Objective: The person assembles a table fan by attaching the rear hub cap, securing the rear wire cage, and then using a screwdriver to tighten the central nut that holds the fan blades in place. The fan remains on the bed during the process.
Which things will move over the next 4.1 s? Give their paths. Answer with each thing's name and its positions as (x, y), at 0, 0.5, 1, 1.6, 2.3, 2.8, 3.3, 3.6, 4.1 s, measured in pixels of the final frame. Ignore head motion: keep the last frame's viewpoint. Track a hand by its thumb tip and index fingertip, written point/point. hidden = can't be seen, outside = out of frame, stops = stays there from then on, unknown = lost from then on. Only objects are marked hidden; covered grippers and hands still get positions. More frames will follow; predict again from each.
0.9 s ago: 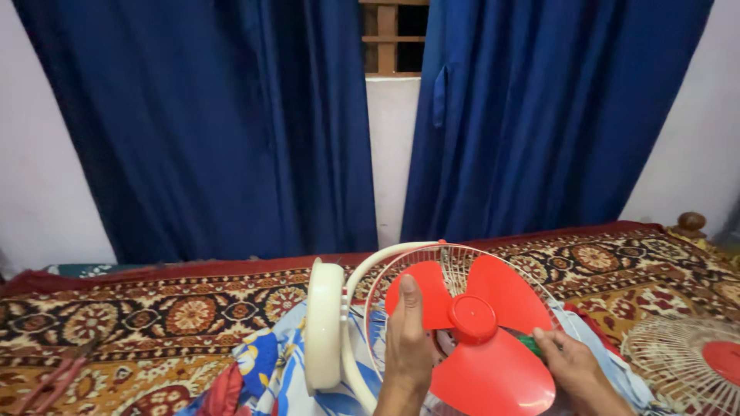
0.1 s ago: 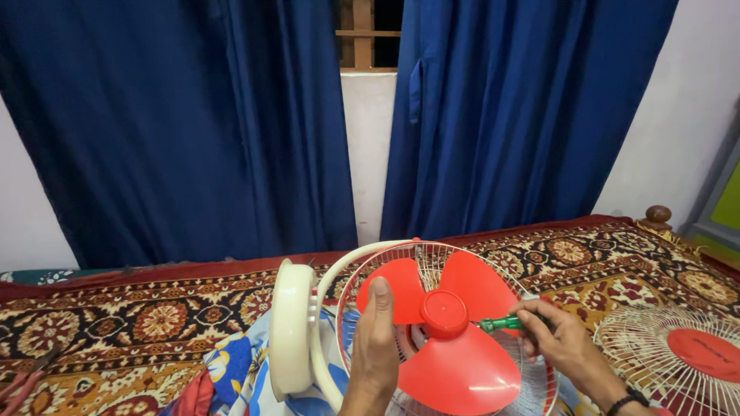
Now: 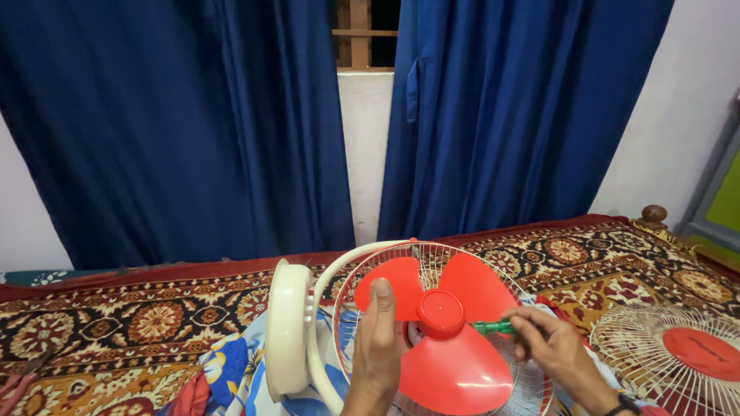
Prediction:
green-handled screwdriver: (497, 327) (492, 330) (496, 330) (497, 337) (500, 336) (500, 337) (508, 340) (507, 340) (502, 340)
left hand: (377, 280)/(412, 287) (380, 288)/(399, 292) (408, 286)/(403, 284) (431, 283)/(405, 276) (441, 285)/(407, 278) (476, 325)/(423, 292) (486, 349)/(429, 302) (486, 346)/(429, 302) (493, 358)/(422, 286)
right hand: (515, 325)/(503, 321) (516, 329)/(507, 321) (511, 330)/(508, 325) (511, 331)/(509, 333) (498, 332)/(500, 323) (499, 333)/(500, 332) (508, 332)/(509, 332) (511, 331)/(512, 333) (511, 333)/(516, 334)

